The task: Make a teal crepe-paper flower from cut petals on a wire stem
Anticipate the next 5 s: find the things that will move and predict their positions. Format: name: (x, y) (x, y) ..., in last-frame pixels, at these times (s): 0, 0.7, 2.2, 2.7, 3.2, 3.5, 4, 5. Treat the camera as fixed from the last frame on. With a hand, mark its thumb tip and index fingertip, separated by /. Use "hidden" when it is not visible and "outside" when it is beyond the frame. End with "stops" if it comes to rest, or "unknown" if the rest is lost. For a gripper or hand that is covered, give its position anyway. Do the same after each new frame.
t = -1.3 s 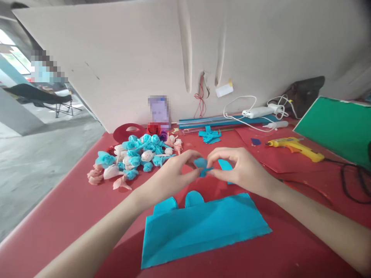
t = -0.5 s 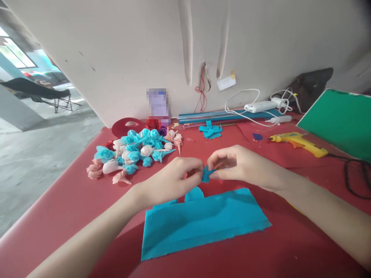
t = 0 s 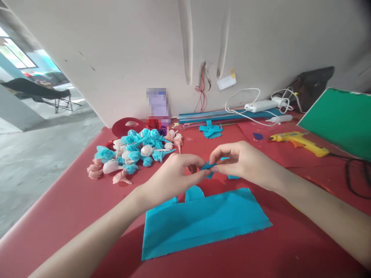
small teal crepe-paper petal: (208, 168) (206, 164) (215, 191) stops
white paper flower: (171, 135) (171, 135) (171, 135) (171, 135) (171, 135) (171, 135) (165, 121) (154, 175)
pink paper flower: hidden hidden hidden hidden hidden hidden (157, 138) (146, 197)
left hand: (210, 171)/(211, 177) (208, 168)/(206, 174) (210, 203)/(213, 196) (218, 206)/(214, 212) (219, 208)/(218, 208) (220, 210)/(218, 210) (218, 210)/(217, 209) (220, 213)/(219, 208)
right hand: (210, 168)/(210, 168) (211, 166)/(210, 162) (220, 188)/(218, 189) unknown

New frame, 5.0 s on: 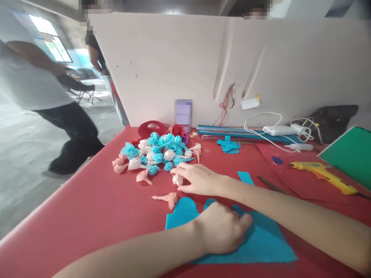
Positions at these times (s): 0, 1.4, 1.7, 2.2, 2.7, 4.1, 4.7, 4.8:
white paper flower: (178, 179) hidden (159, 152) stops
pink paper flower: (169, 199) (169, 199) (170, 200) (195, 143) (193, 146) stops
left hand: (243, 232)/(242, 227) (245, 235)/(250, 221) (244, 235)/(246, 224) (245, 234)/(243, 226) stops
right hand: (181, 186)/(173, 176) (162, 174)/(152, 173) (179, 209)/(171, 214) (193, 142)/(193, 145) (190, 142)/(191, 141) (233, 162)/(233, 157) (234, 165)/(234, 160) (232, 166)/(232, 160)

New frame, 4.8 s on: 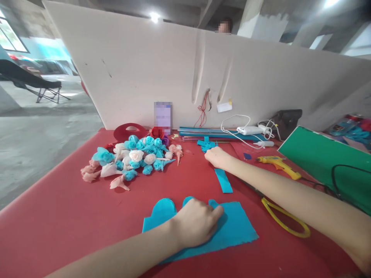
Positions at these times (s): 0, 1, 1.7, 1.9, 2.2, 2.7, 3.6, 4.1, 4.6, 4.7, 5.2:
thin wire stem: hidden (217, 124) (187, 141) (186, 143) (184, 145) (185, 140) (201, 123) (212, 117) (204, 130) (206, 130) (208, 134)
left hand: (213, 220)/(216, 218) (210, 183)/(209, 176) (176, 136)/(175, 139) (171, 133)/(169, 135) (169, 132)/(166, 132) (168, 132)/(165, 133) (198, 124)/(207, 125) (211, 129)/(215, 128) (204, 155)/(206, 156) (204, 158)/(206, 159) (204, 160)/(205, 162)
right hand: (210, 165)/(210, 160) (218, 125)/(218, 127) (192, 153)/(199, 153) (198, 163)/(199, 159) (199, 168)/(199, 164) (195, 157)/(197, 154) (206, 174)/(205, 174) (204, 174)/(204, 175) (203, 173)/(203, 176) (202, 173)/(201, 175) (199, 173)/(198, 175)

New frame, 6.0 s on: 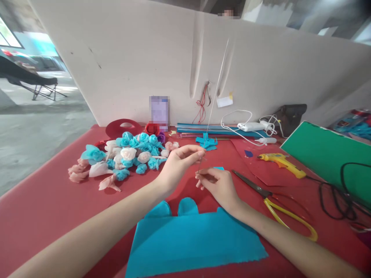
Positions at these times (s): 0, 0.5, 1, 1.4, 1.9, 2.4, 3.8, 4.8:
thin wire stem: (209, 127) (215, 153) (213, 154) (212, 147) (217, 146) (215, 145) (217, 164) (218, 163)
scissors with yellow and red handles: (266, 194) (266, 194) (266, 194) (266, 194) (265, 194) hidden (237, 182) hidden
left hand: (204, 151)/(205, 154) (216, 156)/(222, 161) (215, 159)/(221, 165) (213, 156)/(220, 165) (215, 158)/(221, 168) (212, 154)/(217, 165) (215, 166)/(223, 174) (217, 166)/(229, 171)
right hand: (197, 176)/(195, 177) (193, 190)/(193, 198) (192, 195)/(192, 201) (227, 185)/(223, 181) (285, 208)/(272, 191) unknown

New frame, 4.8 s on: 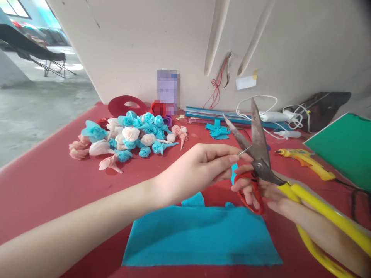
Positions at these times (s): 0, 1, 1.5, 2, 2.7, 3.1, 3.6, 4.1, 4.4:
thin wire stem: (241, 153) (238, 155) (237, 157) (234, 158) (224, 146) (211, 133) (193, 148) (195, 139) (195, 141)
scissors with yellow and red handles: hidden hidden hidden (254, 179) (257, 188) stops
left hand: (239, 156)/(255, 165) (238, 160)/(247, 165) (236, 160)/(247, 167) (232, 162)/(242, 169) (225, 146)/(229, 155) (211, 135)/(216, 142) (200, 135)/(194, 152) (200, 139)/(202, 154) (200, 147)/(211, 151)

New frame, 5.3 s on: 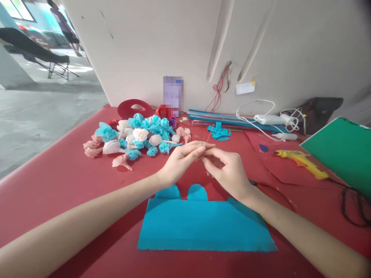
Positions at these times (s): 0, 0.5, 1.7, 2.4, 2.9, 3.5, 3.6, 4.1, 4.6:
thin wire stem: (202, 147) (203, 147) (208, 137) (213, 141) (211, 135) (222, 147) (221, 148) (222, 150) (219, 153)
thin wire piece: (207, 141) (208, 140) (210, 127) (220, 132) (215, 130) (229, 142) (228, 143) (227, 145) (222, 151)
scissors with yellow and red handles: (254, 184) (254, 184) (250, 183) (271, 166) (249, 160) (246, 165) (245, 166) (244, 165) (241, 157)
left hand: (206, 148)/(218, 147) (206, 149)/(219, 148) (207, 140)/(216, 152) (213, 145)/(215, 159) (212, 138)/(216, 151) (219, 151)/(222, 166) (220, 152)/(223, 167) (219, 154)/(222, 168) (216, 158)/(218, 170)
right hand: (203, 159)/(199, 158) (201, 160)/(196, 161) (268, 196)/(260, 185) (273, 184)/(268, 172) (241, 165)/(230, 163) (240, 176)/(228, 172) (241, 175)/(228, 172) (238, 171)/(235, 182) (235, 163)/(238, 178)

